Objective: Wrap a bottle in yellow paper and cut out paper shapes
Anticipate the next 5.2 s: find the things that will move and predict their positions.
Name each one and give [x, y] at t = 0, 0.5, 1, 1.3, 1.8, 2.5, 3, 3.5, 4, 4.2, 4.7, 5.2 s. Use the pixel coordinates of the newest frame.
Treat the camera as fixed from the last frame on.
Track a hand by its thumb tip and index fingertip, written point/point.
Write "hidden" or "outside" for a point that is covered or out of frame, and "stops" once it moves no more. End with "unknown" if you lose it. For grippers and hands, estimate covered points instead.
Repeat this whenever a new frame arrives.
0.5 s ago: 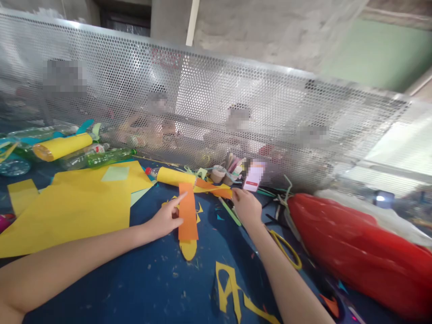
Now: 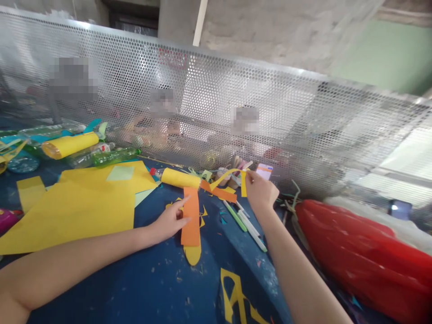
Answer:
wide orange paper piece: [191, 217] [191, 217] [189, 216] [194, 211] [202, 211] [203, 218] [205, 219] [207, 220] [206, 219] [203, 213] stops
long yellow paper strip: [233, 172] [216, 188] [226, 191] stops
left hand: [191, 219]/[190, 195] [190, 220]/[191, 195] [186, 207]/[190, 195] [191, 211]/[193, 194] [198, 216]/[204, 211] [202, 228]/[208, 221] [203, 229]/[209, 224] [204, 231]/[207, 227] [203, 228]/[204, 231] [201, 224]/[204, 223] stops
right hand: [248, 175]/[248, 174] [234, 194]/[230, 194] [210, 208]/[205, 198] [201, 228]/[197, 227] [206, 218]/[207, 224] [212, 214]/[211, 216] [213, 215]/[215, 219] [215, 214]/[217, 220] [215, 214]/[216, 219] [203, 225]/[205, 228] [200, 228]/[203, 233] [200, 227]/[205, 235]

